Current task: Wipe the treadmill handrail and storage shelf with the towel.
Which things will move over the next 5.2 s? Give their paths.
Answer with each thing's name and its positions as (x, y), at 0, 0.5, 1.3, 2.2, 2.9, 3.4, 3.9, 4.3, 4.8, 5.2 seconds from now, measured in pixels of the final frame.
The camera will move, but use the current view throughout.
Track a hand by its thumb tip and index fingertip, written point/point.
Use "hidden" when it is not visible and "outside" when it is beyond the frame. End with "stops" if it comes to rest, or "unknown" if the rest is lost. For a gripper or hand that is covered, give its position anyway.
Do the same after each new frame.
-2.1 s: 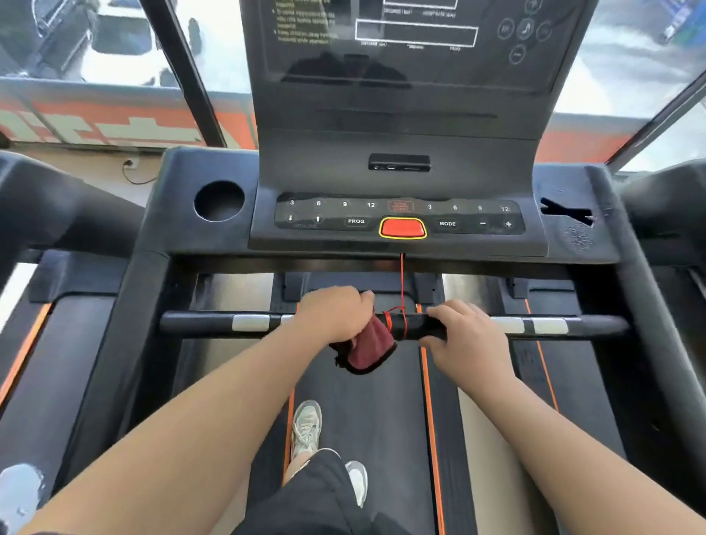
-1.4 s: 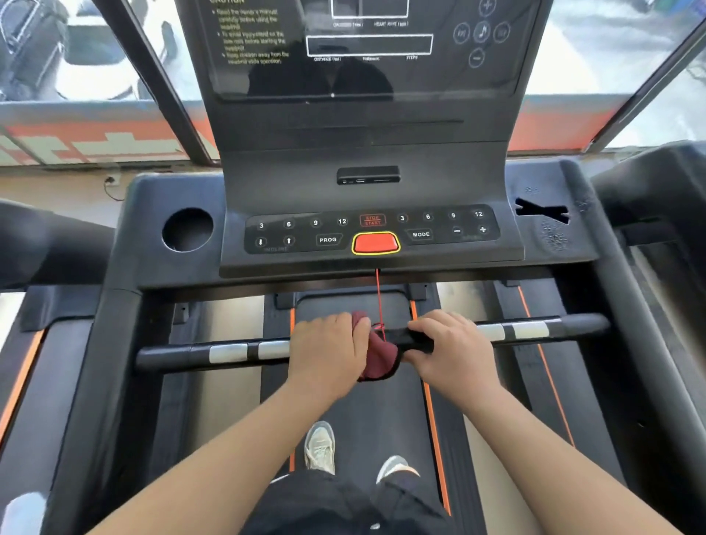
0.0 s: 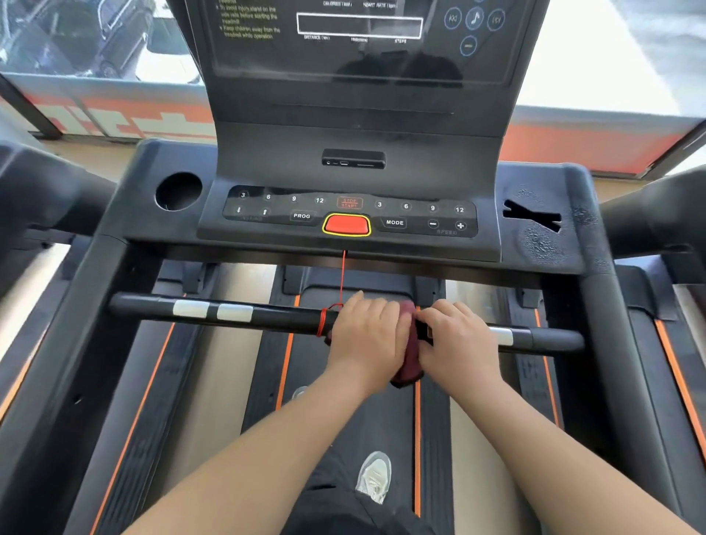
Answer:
maroon and grey towel: (406, 346) (401, 346) (385, 341) (341, 311) (413, 298) (428, 301) (462, 316) (484, 317) (511, 324) (546, 325)
left hand: (396, 318)/(390, 324) (403, 297)/(391, 309) (380, 315)/(378, 319) (359, 319)/(344, 301) (422, 319)/(407, 293) (427, 298)/(420, 316) (476, 316)/(467, 322) (495, 312)/(490, 316) (508, 311)/(509, 335) (559, 334)/(537, 337)
right hand: (425, 347)/(424, 334) (429, 342)/(424, 335) (411, 337)/(420, 307) (404, 334)/(413, 312) (460, 359)/(485, 324) (491, 352)/(495, 328) (494, 360)/(496, 335) (555, 338)/(565, 307) (607, 343)/(623, 321) (606, 343)/(623, 318)

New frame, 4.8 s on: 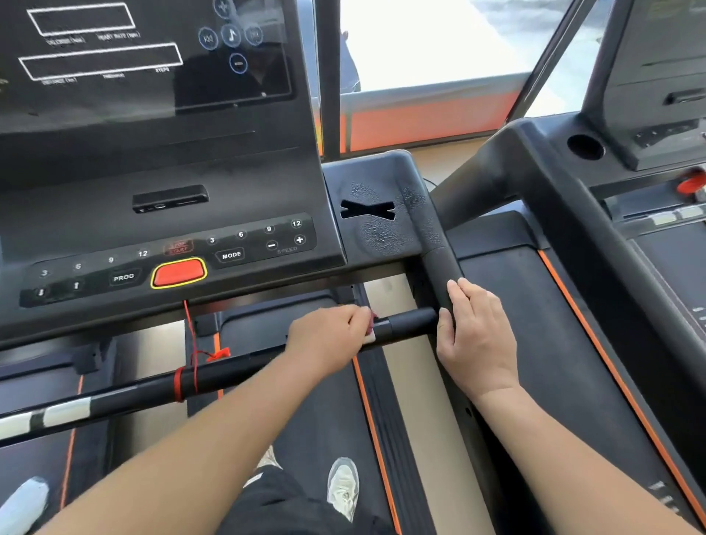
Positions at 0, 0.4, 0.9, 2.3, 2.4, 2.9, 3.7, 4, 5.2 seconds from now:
maroon and grey towel: (366, 322) (397, 312) (405, 319) (383, 354) (387, 369) (411, 393) (368, 338) (376, 354) (372, 354)
left hand: (362, 310)/(367, 334) (407, 318)/(394, 325) (408, 335)/(397, 316) (378, 334)/(374, 327) (388, 350)/(390, 347) (388, 310)/(376, 315) (245, 342)/(244, 355) (243, 340)/(239, 357) (242, 339)/(241, 350)
right hand: (450, 311)/(459, 287) (449, 312)/(459, 284) (452, 312)/(459, 285) (418, 345)/(416, 325) (402, 357)/(400, 329) (430, 302)/(428, 286) (320, 336)/(332, 343) (376, 304)/(394, 326) (364, 306)/(388, 328)

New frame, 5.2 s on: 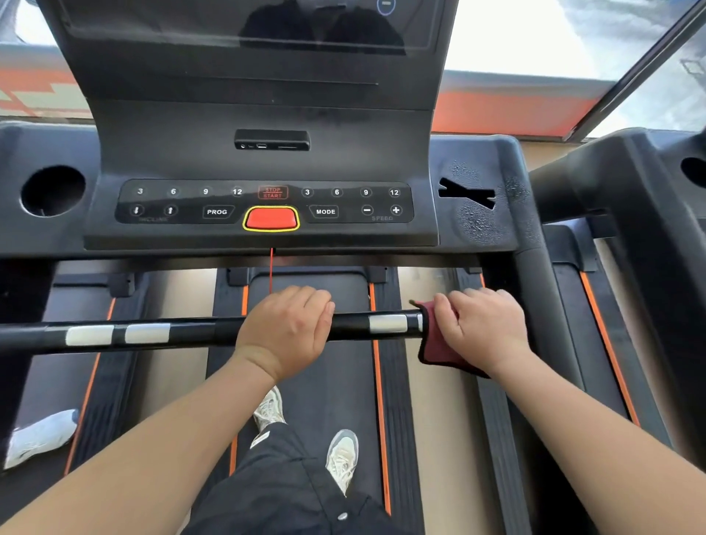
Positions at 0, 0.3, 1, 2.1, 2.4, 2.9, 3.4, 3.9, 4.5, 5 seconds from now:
maroon and grey towel: (443, 342) (447, 327) (416, 322) (476, 327) (378, 330) (458, 326) (326, 322) (210, 299) (223, 311) (337, 319)
left hand: (324, 299)/(315, 310) (324, 299)/(317, 304) (280, 294)/(304, 281) (326, 299)/(354, 281) (287, 293)/(311, 270) (314, 305)/(337, 294) (326, 342)/(323, 309) (216, 316)/(206, 322) (214, 309)/(215, 337) (383, 308)/(346, 309)
right hand: (446, 292)/(464, 320) (412, 294)/(419, 322) (382, 303)/(394, 321) (442, 293)/(443, 320) (295, 325)/(311, 324) (443, 290)/(453, 322) (342, 283)/(318, 330) (318, 288)/(331, 310) (356, 312)/(353, 318) (471, 321)/(469, 312)

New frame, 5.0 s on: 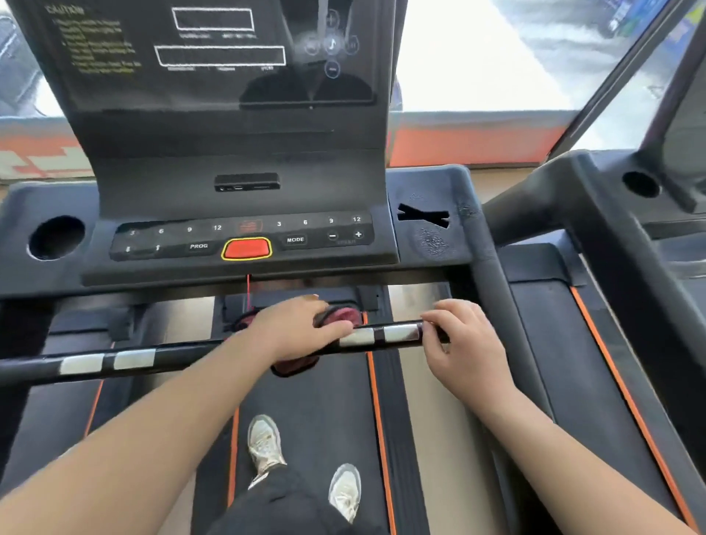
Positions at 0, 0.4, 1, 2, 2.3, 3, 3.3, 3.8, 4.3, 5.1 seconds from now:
maroon and grey towel: (309, 335) (352, 322) (442, 213) (442, 202) (449, 225) (445, 230) (448, 238) (436, 237) (444, 228) (442, 197)
left hand: (349, 321)/(319, 327) (389, 328)/(376, 334) (439, 151)/(451, 181) (456, 207)/(446, 177) (463, 235)/(451, 198) (463, 263)/(444, 233) (460, 239)/(446, 223) (442, 280)/(441, 251) (464, 261)/(455, 221) (471, 211)/(457, 181)
right hand: (431, 328)/(428, 320) (488, 306)/(498, 283) (503, 252)/(498, 256) (508, 249)/(500, 268) stops

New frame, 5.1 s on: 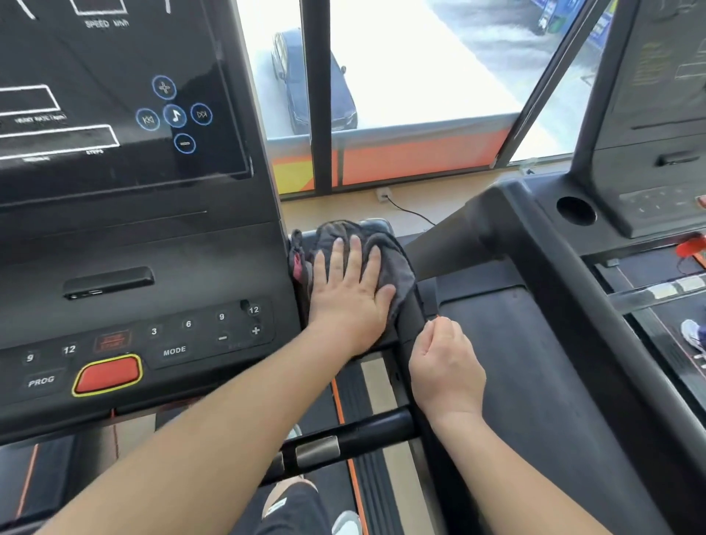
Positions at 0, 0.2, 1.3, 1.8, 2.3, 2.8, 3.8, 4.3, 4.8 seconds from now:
maroon and grey towel: (355, 267) (369, 299) (375, 260) (387, 299) (439, 413) (435, 429) (402, 361) (395, 354) (377, 320)
left hand: (387, 282)/(372, 245) (397, 334)/(392, 287) (422, 279)/(421, 271) (440, 328)/(429, 329) (489, 486)/(473, 481) (408, 401)/(428, 391) (373, 321)/(365, 325) (307, 346)/(304, 355) (312, 304)/(306, 305)
right hand: (432, 327)/(432, 347) (433, 327)/(431, 346) (438, 323)/(434, 354) (489, 409)/(477, 421) (528, 433)/(508, 428) (453, 423)/(458, 388) (411, 319)/(427, 312) (386, 317)/(405, 286) (348, 295)/(355, 260)

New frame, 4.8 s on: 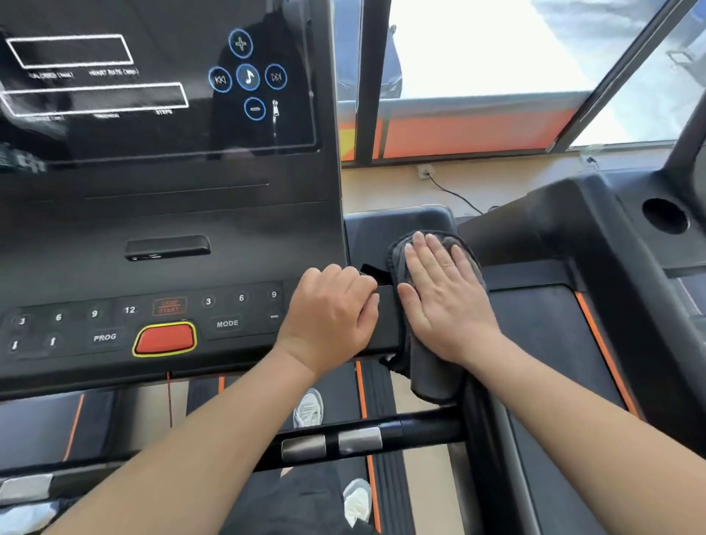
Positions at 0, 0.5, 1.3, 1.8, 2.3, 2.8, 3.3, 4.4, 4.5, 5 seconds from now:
maroon and grey towel: (432, 314) (411, 300) (410, 322) (396, 267) (407, 317) (430, 462) (353, 449) (374, 446) (365, 445) (333, 458)
left hand: (369, 291)/(362, 291) (349, 282)/(358, 275) (339, 286)/(342, 285) (334, 311)/(341, 310) (362, 386)/(367, 387) (356, 431)/(364, 428) (276, 443)/(283, 437) (209, 457)/(238, 431) (187, 462)/(217, 436) (207, 463)/(237, 439)
right hand: (406, 285)/(414, 248) (369, 310)/(373, 264) (404, 327)/(411, 283) (358, 235)/(362, 202) (383, 313)/(379, 275) (448, 459)/(426, 429) (287, 439)/(309, 439) (373, 408)/(382, 433) (334, 416)/(342, 434) (333, 424)/(358, 429)

